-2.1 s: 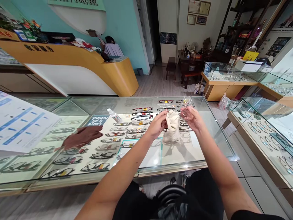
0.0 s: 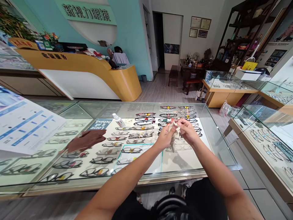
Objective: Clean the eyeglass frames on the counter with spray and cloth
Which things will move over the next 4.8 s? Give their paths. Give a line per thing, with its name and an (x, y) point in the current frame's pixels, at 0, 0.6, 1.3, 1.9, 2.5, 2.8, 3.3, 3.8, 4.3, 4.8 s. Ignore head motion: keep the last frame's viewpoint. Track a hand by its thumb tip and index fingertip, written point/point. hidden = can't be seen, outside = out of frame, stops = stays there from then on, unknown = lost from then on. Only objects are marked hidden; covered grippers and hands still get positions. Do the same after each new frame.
left hand: (178, 124)/(180, 125) (180, 129)/(180, 130) (177, 125)/(179, 130) (180, 125)/(179, 128) (183, 131)/(181, 128) (177, 124)/(179, 129) (184, 131)/(181, 130) (173, 119)/(176, 127) (168, 114)/(173, 119) (170, 116)/(170, 120)
right hand: (177, 123)/(178, 125) (180, 121)/(180, 123) (179, 122)/(180, 124) (178, 122)/(179, 125) (180, 120)/(180, 123) (179, 122)/(179, 125) (179, 121)/(180, 124) (184, 119)/(182, 123) (178, 124)/(181, 128) (178, 125)/(182, 128)

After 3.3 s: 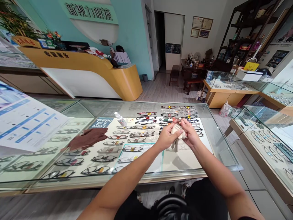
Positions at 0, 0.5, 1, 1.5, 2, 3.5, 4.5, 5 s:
clear-framed eyeglasses with yellow tag: (180, 122) (182, 119) (179, 121) (177, 121) (177, 123) (176, 128) (179, 123) (183, 120)
beige cleaning cloth: (177, 133) (178, 133) (172, 131) (171, 130) (173, 129) (170, 129) (173, 131) (177, 132)
left hand: (185, 131)/(182, 130) (175, 119)/(178, 126) (170, 114)/(175, 119) (172, 116)/(172, 119) (173, 116)/(172, 120) (178, 123)/(171, 124) (168, 113)/(171, 120) (171, 121)/(172, 121)
right hand: (181, 121)/(181, 124) (185, 119)/(184, 123) (180, 124)/(182, 127) (180, 125)/(183, 128) (177, 127)/(180, 129) (174, 128)/(176, 131) (181, 121)/(180, 125) (186, 118)/(185, 121)

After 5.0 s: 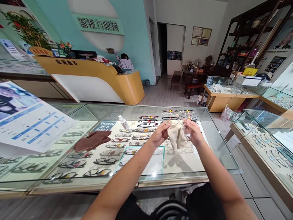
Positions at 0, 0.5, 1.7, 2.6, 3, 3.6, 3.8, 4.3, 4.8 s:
clear-framed eyeglasses with yellow tag: (183, 123) (188, 118) (174, 101) (180, 111) (179, 108) (174, 98) (175, 98) (175, 99) (176, 96)
beige cleaning cloth: (177, 135) (186, 157) stops
left hand: (171, 124)/(172, 124) (187, 143)/(183, 143) (162, 96)/(160, 105) (179, 122)/(171, 107) (176, 117)/(161, 102) (169, 108)/(152, 96) (169, 106)/(153, 97) (169, 109)/(153, 97) (167, 103)/(154, 94)
right hand: (186, 121)/(184, 124) (190, 118)/(186, 118) (182, 103)/(184, 111) (183, 114)/(188, 123) (197, 99)/(187, 108) (184, 107)/(190, 94) (185, 106)/(192, 94) stops

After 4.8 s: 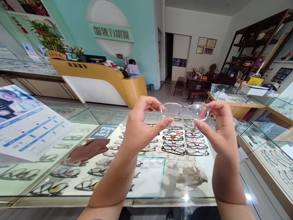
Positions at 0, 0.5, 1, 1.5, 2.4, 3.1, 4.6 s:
clear-framed eyeglasses with yellow tag: (185, 111) (184, 110) (182, 109) (182, 106) (183, 108) (184, 108) (177, 107)
left hand: (174, 118)/(161, 108) (173, 116)/(163, 103) (174, 116)/(159, 102) (174, 114)/(158, 98) (178, 121)/(156, 98) (179, 119)/(160, 98) (168, 113)/(154, 97)
right hand: (195, 120)/(205, 109) (194, 120)/(205, 109) (195, 117)/(201, 102) (191, 117)/(202, 98) (210, 109)/(204, 104) (210, 107)/(207, 106) (201, 107)/(199, 110)

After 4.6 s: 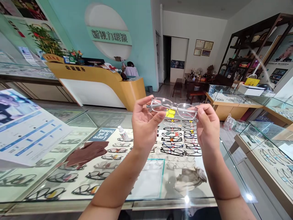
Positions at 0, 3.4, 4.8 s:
left hand: (165, 114)/(151, 99) outside unknown
right hand: (197, 108)/(195, 110) outside (221, 168)/(223, 162)

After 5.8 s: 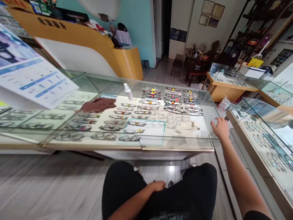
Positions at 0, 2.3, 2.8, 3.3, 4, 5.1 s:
clear-framed eyeglasses with yellow tag: hidden hidden hidden (192, 92) (194, 86) hidden
right hand: (212, 121)/(214, 119) (206, 103)/(207, 101) (193, 92)/(193, 92) (189, 92)/(190, 89) (196, 91)/(195, 92) unknown

